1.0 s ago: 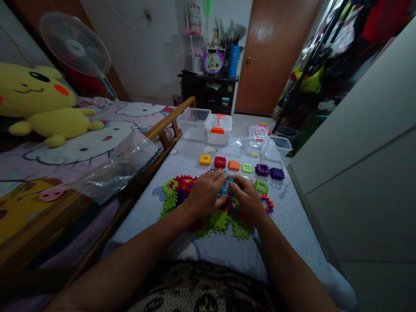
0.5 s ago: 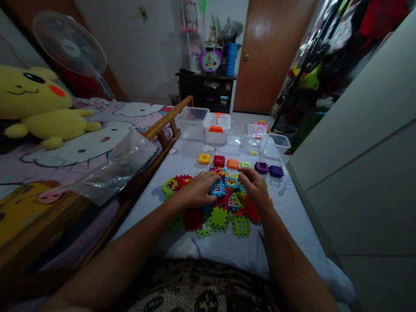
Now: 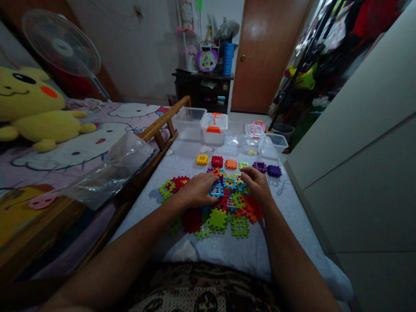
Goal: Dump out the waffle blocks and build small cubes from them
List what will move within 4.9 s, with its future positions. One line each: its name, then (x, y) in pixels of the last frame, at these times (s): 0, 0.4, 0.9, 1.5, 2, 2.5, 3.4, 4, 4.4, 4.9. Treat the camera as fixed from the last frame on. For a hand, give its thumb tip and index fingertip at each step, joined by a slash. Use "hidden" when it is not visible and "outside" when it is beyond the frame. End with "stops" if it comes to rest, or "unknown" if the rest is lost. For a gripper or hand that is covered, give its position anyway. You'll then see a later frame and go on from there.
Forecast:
blue lattice waffle block: (216, 191) (197, 166) (190, 160) (190, 160) hidden hidden (189, 160) stops
left hand: (216, 199)/(222, 182) (198, 174)/(201, 162) (188, 166)/(193, 156) (187, 166)/(193, 155) (199, 167)/(204, 153) unknown
right hand: (241, 174)/(240, 172) (241, 175)/(241, 173) (239, 176)/(239, 174) (239, 176)/(239, 175) (239, 176)/(239, 175) (240, 176)/(240, 175) (235, 189)/(230, 179) (234, 186)/(233, 182) (231, 183)/(227, 179) (230, 190)/(227, 177)

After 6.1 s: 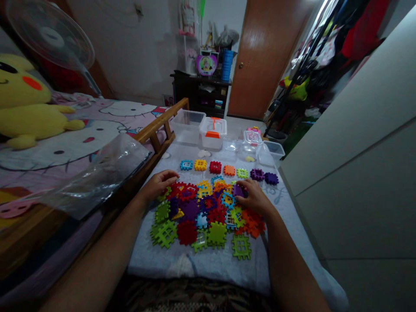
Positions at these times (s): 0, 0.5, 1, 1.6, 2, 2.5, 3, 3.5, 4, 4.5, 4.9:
solid purple waffle block: (239, 191) (263, 173) (257, 173) stops
solid green waffle block: (162, 211) (162, 211) (162, 211) (162, 211) (162, 211) (162, 211) (162, 211) (162, 211) (162, 209) (188, 198) (209, 189)
left hand: (180, 178)/(179, 178) (178, 180)/(177, 179) (177, 180)/(176, 179) (177, 180)/(175, 179) (177, 180)/(175, 179) (178, 180)/(176, 179) (179, 178)/(182, 174) (163, 192)/(165, 186) (166, 219)/(172, 201) (198, 204)/(200, 185) (207, 195)/(208, 182)
right hand: (238, 196)/(236, 184) (263, 178)/(260, 168) (259, 178)/(256, 168) (257, 196)/(256, 185) (255, 197)/(254, 185) (248, 191)/(248, 180) (232, 197)/(231, 183) (231, 195)/(230, 182) (229, 199)/(229, 183) (230, 197)/(230, 182) (224, 197)/(226, 180)

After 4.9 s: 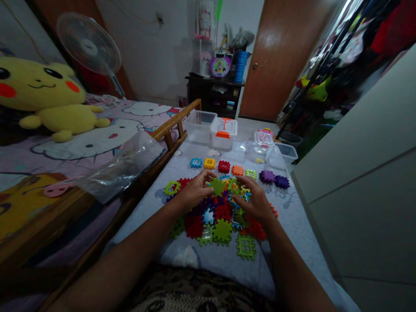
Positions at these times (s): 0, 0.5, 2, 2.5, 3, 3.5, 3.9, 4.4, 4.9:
solid green waffle block: (217, 186) (225, 188) (226, 192) (222, 191) (183, 160) stops
left hand: (215, 192)/(217, 179) (220, 191)/(222, 176) (219, 200)/(229, 184) (214, 196)/(222, 183) (179, 166)/(184, 157) (177, 167)/(185, 159) (178, 167)/(185, 159) (175, 171)/(177, 159) (179, 180)/(178, 175)
right hand: (231, 195)/(234, 179) (224, 197)/(224, 181) (226, 202)/(226, 183) (228, 201)/(229, 181) (242, 189)/(242, 179) (244, 189)/(243, 181) (244, 189)/(243, 182) (247, 191)/(244, 185) (253, 190)/(250, 192)

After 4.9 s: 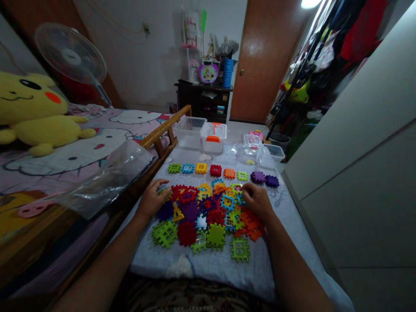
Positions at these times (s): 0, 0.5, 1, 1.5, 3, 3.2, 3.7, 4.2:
lime window waffle block: (237, 189) (237, 189) (239, 188) (241, 179) (243, 176) stops
left hand: (170, 187)/(169, 183) (172, 189)/(171, 186) (172, 189)/(172, 187) (172, 189)/(172, 188) (173, 189)/(172, 187) (173, 189)/(172, 187) (173, 190)/(172, 187) (192, 192)/(194, 183)
right hand: (244, 191)/(242, 193) (248, 189)/(244, 185) (239, 192)/(235, 183) (241, 184)/(237, 174) (243, 190)/(244, 184) (245, 200)/(245, 192) (232, 194)/(233, 192) (239, 195)/(237, 193)

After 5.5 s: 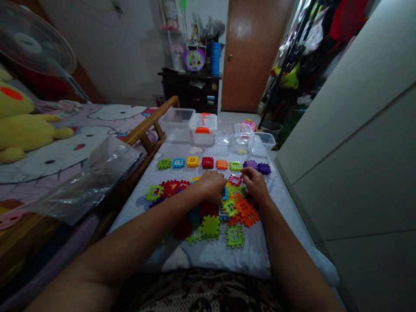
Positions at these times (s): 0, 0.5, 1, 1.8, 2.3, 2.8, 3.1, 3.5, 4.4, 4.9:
blue cutout waffle block: (224, 193) (200, 172) (179, 159) stops
left hand: (221, 201)/(222, 190) (197, 179)/(201, 168) (176, 165)/(180, 156) (177, 169)/(181, 160) (177, 193)/(180, 182) (174, 196)/(181, 181) (180, 189)/(185, 175) (188, 184)/(191, 177) (180, 182)/(181, 178) (175, 189)/(177, 185)

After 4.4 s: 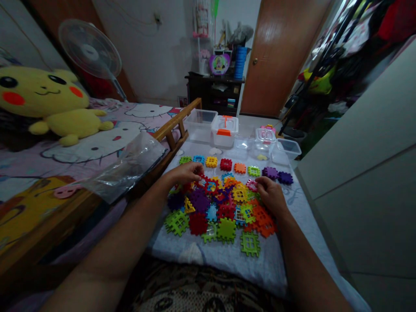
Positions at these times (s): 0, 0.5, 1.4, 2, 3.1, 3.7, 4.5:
red window waffle block: (199, 181) (199, 181) (211, 185) (213, 185) (215, 186) (216, 186) (228, 163)
left hand: (200, 180)/(201, 177) (195, 186)/(197, 183) (210, 193)/(217, 177) (214, 192)/(218, 175) (213, 194)/(220, 177) (216, 195)/(223, 174) (226, 168)/(237, 152)

